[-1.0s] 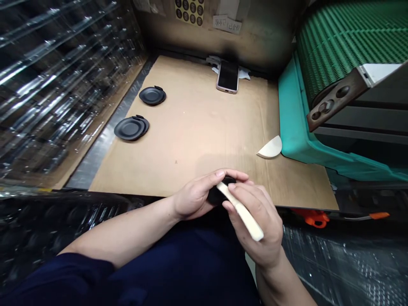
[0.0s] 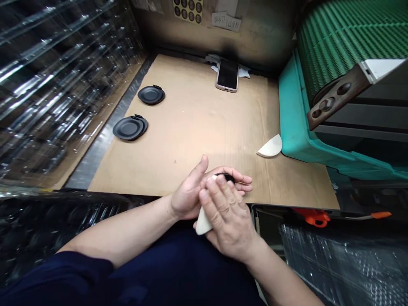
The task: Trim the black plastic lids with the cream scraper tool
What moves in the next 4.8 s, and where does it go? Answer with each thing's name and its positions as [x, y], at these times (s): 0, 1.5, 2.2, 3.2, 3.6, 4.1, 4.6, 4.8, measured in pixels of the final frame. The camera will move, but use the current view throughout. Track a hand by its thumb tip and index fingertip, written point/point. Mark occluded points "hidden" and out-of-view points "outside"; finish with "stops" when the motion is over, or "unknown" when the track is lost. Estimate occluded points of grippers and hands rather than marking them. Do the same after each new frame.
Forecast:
cream scraper tool: [205, 218] [220, 209] [247, 204] [230, 220] [227, 223] [240, 216] [249, 228] [269, 232]
black plastic lid: [223, 179] [215, 186] [217, 188] [219, 185] [219, 184] [216, 185] stops
left hand: [205, 154]/[242, 179] [219, 167]/[243, 167] [219, 171]/[242, 169] [215, 162]/[243, 176] [217, 167]/[240, 173] [215, 164]/[241, 170] [211, 161]/[241, 170] [210, 159]/[243, 171]
right hand: [205, 220]/[199, 195] [225, 210]/[219, 186] [237, 200]/[238, 181] [221, 215]/[219, 198] [218, 214]/[219, 196] [229, 210]/[232, 194] [234, 220]/[239, 201] [248, 216]/[259, 201]

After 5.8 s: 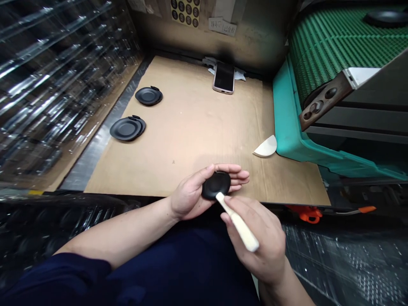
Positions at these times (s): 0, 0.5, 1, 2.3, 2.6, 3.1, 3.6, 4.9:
cream scraper tool: [238, 222] [270, 201] [258, 173] [257, 177] [257, 177] [260, 179] [265, 179] [198, 235]
black plastic lid: [215, 185] [213, 184] [218, 191] [153, 91] hidden hidden hidden [147, 94]
black plastic lid: [386, 17] [386, 17] [386, 17] [386, 17] [386, 17] [384, 8] [308, 17] [205, 181]
left hand: [213, 164]/[239, 169] [208, 164]/[235, 165] [223, 206]/[223, 158] [159, 102]/[148, 81] [193, 84]/[186, 52] [393, 17]/outside [316, 44]/[313, 8] [205, 165]/[226, 168]
right hand: [230, 217]/[225, 199] [255, 195]/[264, 182] [250, 172]/[249, 165] [250, 176]/[248, 166] [252, 177]/[249, 168] [255, 181]/[255, 171] [260, 179]/[259, 169] [198, 224]/[198, 201]

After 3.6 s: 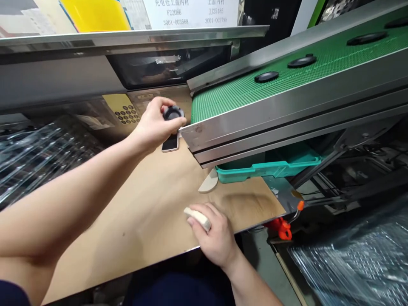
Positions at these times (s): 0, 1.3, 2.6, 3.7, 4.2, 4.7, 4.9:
cream scraper tool: [198, 218] outside [133, 272] [140, 254] [156, 261] [150, 271] [160, 254]
black plastic lid: [173, 115] [144, 244] [142, 238] stops
left hand: [186, 122]/[177, 108] [141, 227]/[157, 223] [127, 216]/[147, 226] [127, 217]/[153, 225] [139, 221]/[151, 218] [139, 219]/[155, 218] [137, 221]/[151, 220]
right hand: [193, 219]/[189, 210] [143, 299]/[134, 269] [136, 268]/[120, 252] [142, 257]/[121, 246] [160, 255]/[144, 242] [156, 260]/[140, 244] [158, 254]/[145, 240]

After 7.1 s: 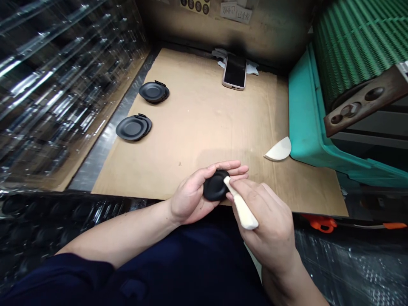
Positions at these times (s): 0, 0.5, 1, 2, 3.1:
cream scraper tool: [240, 204] [242, 204] [251, 218] [232, 215] [234, 177]
black plastic lid: [216, 185] [217, 186] [213, 186] [211, 189] [165, 167]
left hand: [215, 166]/[239, 165] [214, 165]/[238, 165] [208, 164]/[241, 163] [209, 163]/[231, 181] [179, 172]/[171, 146]
right hand: [237, 200]/[229, 182] [237, 201]/[230, 184] [242, 211]/[240, 191] [225, 214]/[218, 198] [222, 192]/[230, 165]

